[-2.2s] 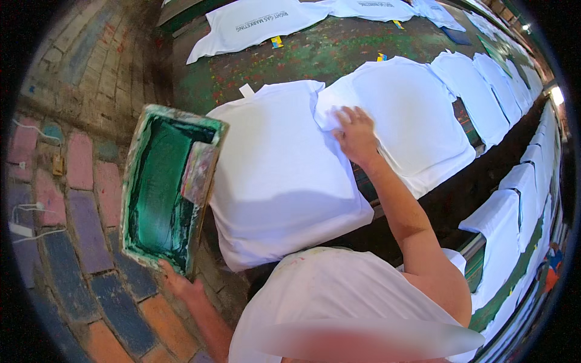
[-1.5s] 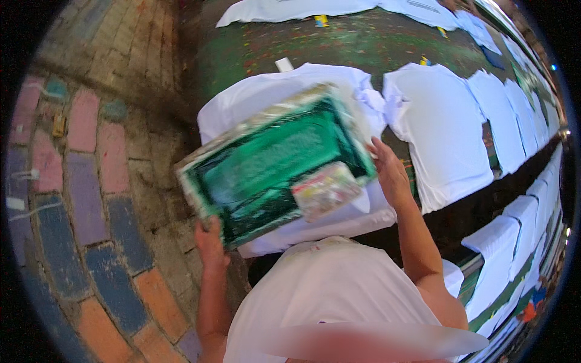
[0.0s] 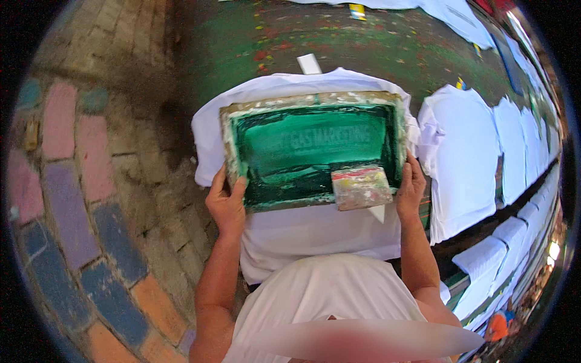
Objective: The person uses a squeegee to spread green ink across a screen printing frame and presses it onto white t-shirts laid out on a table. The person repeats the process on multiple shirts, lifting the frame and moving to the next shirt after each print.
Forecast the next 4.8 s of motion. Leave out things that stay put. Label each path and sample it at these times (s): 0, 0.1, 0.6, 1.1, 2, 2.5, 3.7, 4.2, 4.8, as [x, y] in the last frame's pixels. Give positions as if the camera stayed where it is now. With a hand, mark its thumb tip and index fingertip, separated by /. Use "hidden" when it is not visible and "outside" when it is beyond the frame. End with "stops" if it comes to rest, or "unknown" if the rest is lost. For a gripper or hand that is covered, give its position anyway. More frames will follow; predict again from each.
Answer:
wooden screen printing frame with green mesh: [315, 151] [316, 150] [332, 131] [330, 133] [314, 136] [314, 136] [312, 146] stops
paint-stained squeegee: [361, 187] [363, 186] [391, 170] [382, 169] [354, 168] [355, 168] [354, 185] [354, 185] [353, 174]
left hand: [242, 178]/[229, 163] [232, 176]/[220, 164] [207, 162]/[189, 156] [205, 167]/[192, 157] [236, 151]/[224, 139] [235, 152]/[222, 140] [231, 169]/[221, 157] [230, 169]/[219, 156] [234, 164]/[224, 152]
right hand: [406, 163]/[404, 150] [408, 162]/[408, 148] [419, 156]/[415, 142] [414, 154]/[415, 142] [396, 143]/[395, 130] [397, 143]/[396, 131] [413, 134]/[411, 116] [425, 115]/[426, 100] [378, 194]/[366, 177]

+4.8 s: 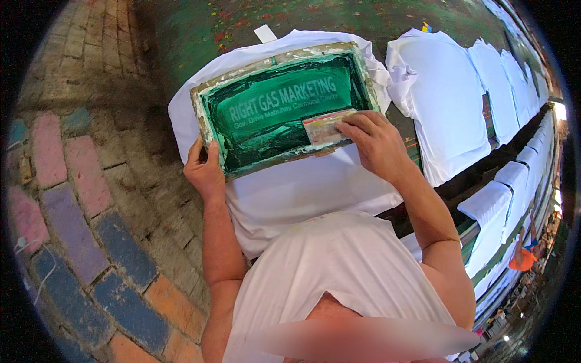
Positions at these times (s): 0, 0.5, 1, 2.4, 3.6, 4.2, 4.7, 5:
wooden screen printing frame with green mesh: [284, 109] [287, 106] [283, 108] [287, 113] [272, 110] [272, 109] [273, 108] [277, 108]
paint-stained squeegee: [330, 128] [281, 110] [259, 118] [320, 80] [339, 88] [270, 78] [250, 101] [296, 136]
left hand: [214, 142]/[203, 133] [221, 139]/[209, 130] [222, 140]/[210, 131] [248, 174]/[206, 148] [256, 167]/[212, 139] unknown
right hand: [358, 140]/[340, 125] [298, 107]/[282, 101] [282, 122]/[251, 116] [352, 79]/[325, 69] [332, 105]/[336, 85] [270, 98]/[260, 83] [272, 97]/[242, 99] [322, 132]/[286, 130]

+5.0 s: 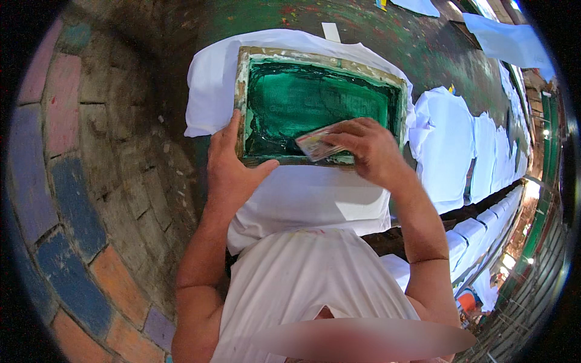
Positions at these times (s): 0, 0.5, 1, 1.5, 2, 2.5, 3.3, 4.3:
wooden screen printing frame with green mesh: [321, 108] [319, 112] [319, 113] [322, 111] [321, 112] [314, 112] [314, 103] [301, 60]
paint-stained squeegee: [323, 142] [332, 121] [362, 107] [330, 102] [273, 99] [353, 122] [355, 150] [438, 149]
left hand: [269, 164]/[237, 111] [261, 163]/[231, 109] [260, 165]/[227, 111] [262, 164]/[229, 108] [263, 165]/[228, 110] [256, 163]/[221, 107] [238, 110]/[225, 94] [239, 204]/[201, 171]
right hand: [355, 148]/[326, 134] [361, 134]/[340, 119] [389, 124]/[373, 104] [365, 114]/[342, 96] [306, 95]/[279, 92] [381, 113]/[361, 114] [404, 143]/[411, 131] [401, 118]/[401, 109]

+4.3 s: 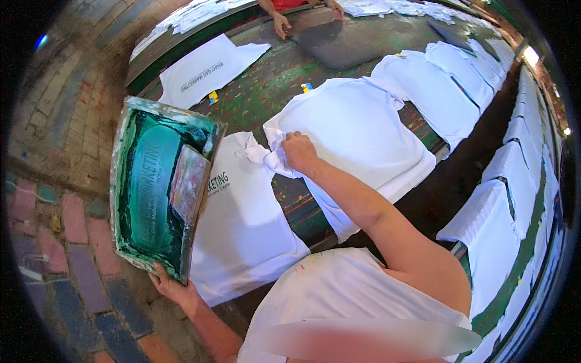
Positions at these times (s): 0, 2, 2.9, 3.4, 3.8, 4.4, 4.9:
wooden screen printing frame with green mesh: [162, 189] [341, 142] [339, 134] [342, 138] [338, 135] [335, 136] [333, 132]
paint-stained squeegee: [189, 183] [381, 157] [386, 147] [398, 142] [382, 145] [370, 144] [368, 140]
left hand: [153, 264]/[152, 259] [299, 185]/[280, 176] [290, 176]/[270, 171] [269, 193]/[247, 180] [303, 168]/[284, 166] [293, 170]/[277, 164] [290, 167]/[275, 160]
right hand: [289, 154]/[285, 147] [397, 117]/[390, 115] [397, 112]/[392, 110] [398, 107]/[391, 106] [394, 112]/[389, 108] [384, 113]/[379, 107] [380, 110]/[375, 104]

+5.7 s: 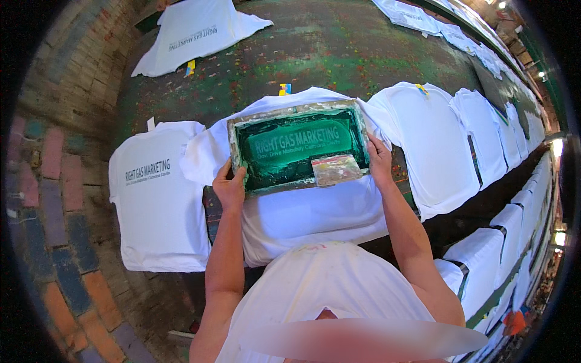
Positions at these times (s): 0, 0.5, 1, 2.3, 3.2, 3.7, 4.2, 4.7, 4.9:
paint-stained squeegee: [336, 170] [338, 173] [334, 174] [267, 145] [315, 161] [330, 139] [293, 145] [262, 150] [286, 153]
left hand: [243, 168]/[232, 156] [241, 173]/[231, 161] [236, 176]/[225, 165] [270, 199]/[237, 168] [265, 202]/[229, 167] stops
right hand: [368, 142]/[366, 134] [370, 147]/[369, 137] [353, 189]/[345, 174] [291, 149]/[272, 140] [335, 167]/[317, 158] [351, 145]/[333, 134] [318, 145]/[299, 136] [281, 140]/[265, 141] [302, 137]/[287, 142]

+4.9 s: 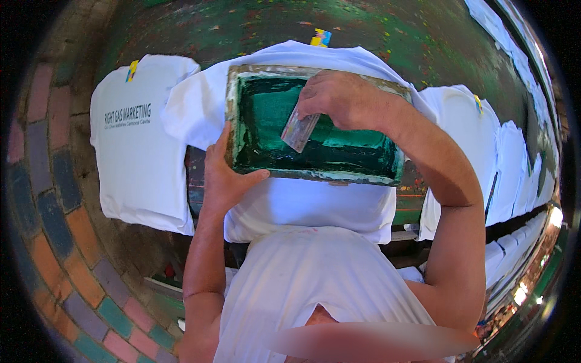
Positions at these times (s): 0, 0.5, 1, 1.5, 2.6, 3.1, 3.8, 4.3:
wooden screen printing frame with green mesh: [316, 125] [314, 124] [317, 124] [315, 126] [322, 125] [374, 183] [435, 201] [442, 201]
paint-stained squeegee: [300, 127] [369, 147] [290, 94] [307, 132] [359, 175] [396, 237] [440, 242] [445, 245]
left hand: [263, 174]/[226, 123] [259, 175]/[222, 126] [244, 147]/[226, 122] [229, 130]/[226, 111] [230, 132]/[218, 110] [296, 177]/[285, 154] [398, 206]/[401, 188] [404, 194]/[407, 176]
right hand: [327, 111]/[305, 113] [391, 158]/[378, 150] [321, 104]/[302, 89] [332, 117]/[310, 119] [409, 155]/[409, 136] [443, 219]/[438, 200] [466, 228]/[462, 215] [471, 237]/[467, 221]

